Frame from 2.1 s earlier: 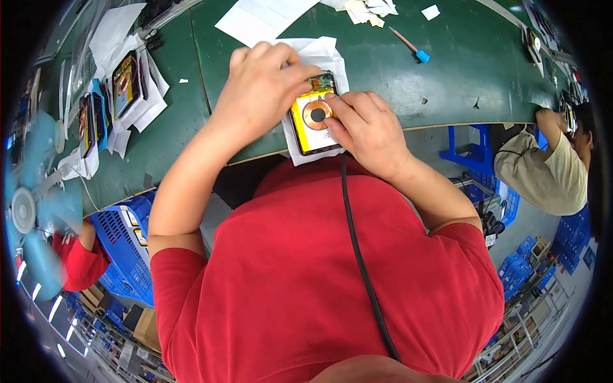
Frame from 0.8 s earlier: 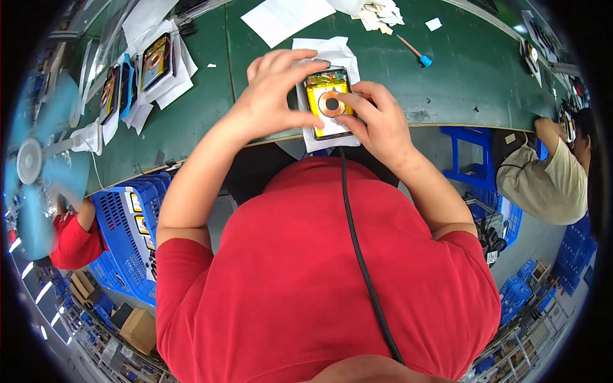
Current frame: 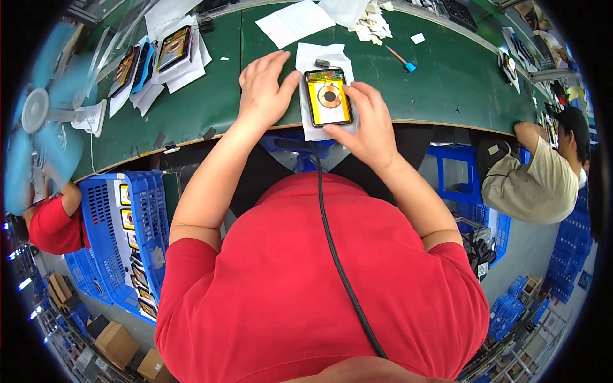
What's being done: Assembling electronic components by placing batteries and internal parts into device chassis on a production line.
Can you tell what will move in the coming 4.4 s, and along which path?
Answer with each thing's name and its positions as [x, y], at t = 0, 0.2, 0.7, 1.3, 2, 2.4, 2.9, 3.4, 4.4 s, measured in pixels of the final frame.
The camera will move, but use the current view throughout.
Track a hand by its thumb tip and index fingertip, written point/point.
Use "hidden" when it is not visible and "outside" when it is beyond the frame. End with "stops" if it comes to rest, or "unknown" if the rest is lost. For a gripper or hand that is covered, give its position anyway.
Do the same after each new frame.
black device with yellow battery and copper coil on white paper: [328, 98] [328, 94] [317, 67] [344, 60] [444, 56] [445, 49] [442, 50] [440, 51] [444, 58]
left hand: [303, 82]/[293, 57] [303, 71]/[294, 68] [302, 66]/[289, 54] [293, 62]/[283, 44] [170, 80]/[164, 55] [172, 85]/[172, 38] [172, 86]/[174, 37] [174, 85]/[172, 41] [169, 85]/[171, 42]
right hand: [328, 126]/[348, 88] [317, 125]/[338, 84] [321, 104]/[348, 52] [359, 58]/[351, 51] [457, 52]/[457, 53] [443, 60]/[454, 50] [439, 48]/[439, 39] [438, 49]/[435, 43] [433, 41]/[437, 44]

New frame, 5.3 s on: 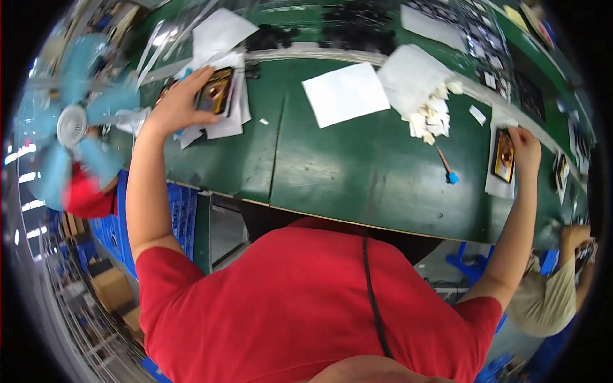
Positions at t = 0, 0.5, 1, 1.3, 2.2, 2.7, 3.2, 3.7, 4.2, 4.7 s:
black device chassis on white paper: [216, 91] [211, 101] [205, 95] [213, 119] [358, 164] [358, 171] [357, 172] [357, 172] [361, 172] [351, 174]
yellow and silver battery with copper coil: [215, 94] [210, 100] [199, 100] [208, 127] [317, 143] [321, 162] [321, 164] [321, 167] [321, 169] [316, 160]
left hand: [211, 120]/[212, 68] [212, 120]/[221, 62] [214, 121]/[201, 59] [232, 148]/[212, 72] [305, 142]/[306, 111] [330, 157]/[343, 132] [338, 166]/[347, 150] [350, 152]/[349, 142] [349, 143]/[346, 136] [333, 136]/[334, 133]
right hand: [510, 128]/[513, 133] [367, 154]/[367, 145] [232, 123]/[245, 116] [293, 149]/[298, 144] [377, 156]/[385, 137] [379, 159]/[378, 155] [371, 159]/[373, 158] [373, 156]/[380, 160] [379, 161]/[379, 159] [354, 150]/[357, 143]

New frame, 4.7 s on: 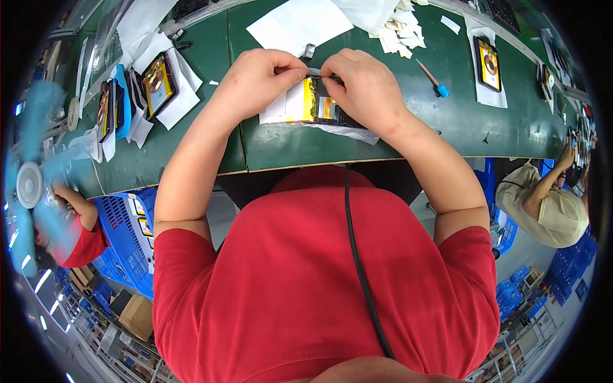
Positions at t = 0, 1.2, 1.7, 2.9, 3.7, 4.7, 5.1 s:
black device chassis on white paper: [331, 108] [345, 106] [347, 107] [350, 108] [351, 109] [349, 108] [343, 105]
left hand: [299, 74]/[299, 70] [325, 79]/[321, 77] [336, 82]/[334, 77] [341, 82]/[337, 77] [348, 83]/[338, 78] [341, 83]/[338, 77] [324, 81]/[320, 74]
right hand: [327, 82]/[328, 74] [364, 92]/[362, 84] [364, 95]/[358, 89] [368, 86]/[368, 84] [365, 87]/[365, 81] [361, 87]/[367, 83] [360, 85]/[369, 82]

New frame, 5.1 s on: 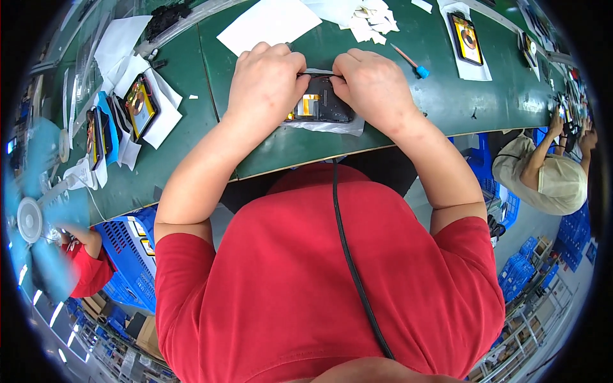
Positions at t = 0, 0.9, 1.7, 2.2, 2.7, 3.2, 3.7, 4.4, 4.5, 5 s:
black device chassis on white paper: [324, 101] [315, 104] [313, 106] [311, 108] [314, 105] [316, 108] [311, 117] stops
left hand: [301, 80]/[296, 73] [290, 77]/[280, 70] [288, 76]/[284, 67] [288, 77]/[284, 71] [288, 80]/[281, 73] [289, 78]/[284, 68] [289, 130]/[273, 103] [288, 99]/[251, 47] stops
right hand: [338, 78]/[346, 74] [321, 78]/[325, 71] [322, 76]/[323, 71] [315, 80]/[318, 76] [320, 75]/[323, 74] [316, 75]/[317, 73] [326, 96]/[335, 100] [281, 63]/[275, 57] stops

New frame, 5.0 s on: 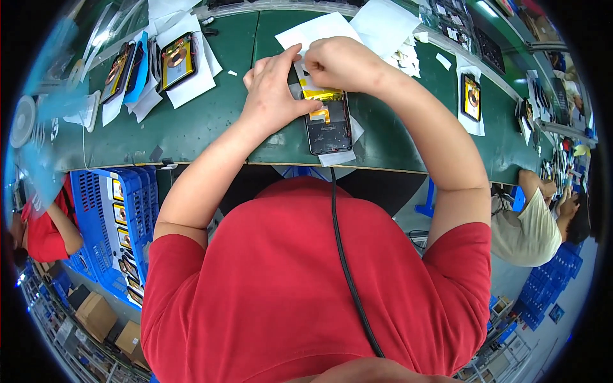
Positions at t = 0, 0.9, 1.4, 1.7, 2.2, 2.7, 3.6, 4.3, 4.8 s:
black device chassis on white paper: [329, 124] [329, 124] [329, 125] [329, 125] [329, 125] [329, 123] [339, 124] stops
yellow and silver battery with copper coil: [314, 82] [316, 74] [316, 76] [317, 75] [318, 76] [325, 73] [352, 124] stops
small white adhesive backing paper: hidden [313, 65] [321, 60] [393, 47] hidden hidden hidden hidden hidden
right hand: [318, 73]/[315, 68] [324, 68]/[329, 64] [333, 57]/[334, 59] [390, 49]/[388, 37] [367, 50]/[363, 23] [342, 52]/[332, 49] [362, 156]/[361, 112] [364, 143]/[364, 111] [357, 144]/[361, 109]

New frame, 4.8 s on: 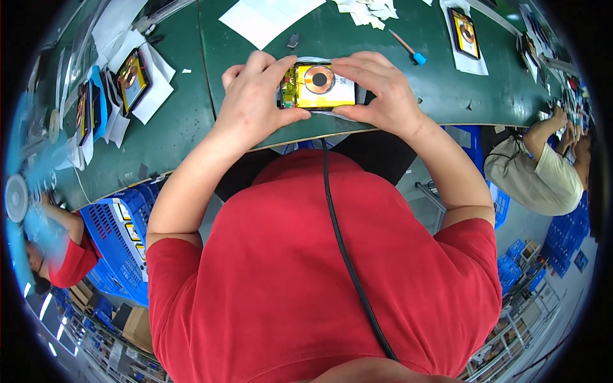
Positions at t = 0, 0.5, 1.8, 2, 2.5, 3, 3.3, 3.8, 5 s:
left hand: [299, 116]/[292, 62] [319, 109]/[316, 53] unknown
right hand: [342, 107]/[334, 68] [331, 109]/[327, 47] [359, 93]/[358, 90] [358, 94]/[357, 91] [356, 90]/[353, 88] [357, 99]/[347, 54] [348, 114]/[343, 59] [347, 111]/[346, 68] [339, 119]/[338, 70]

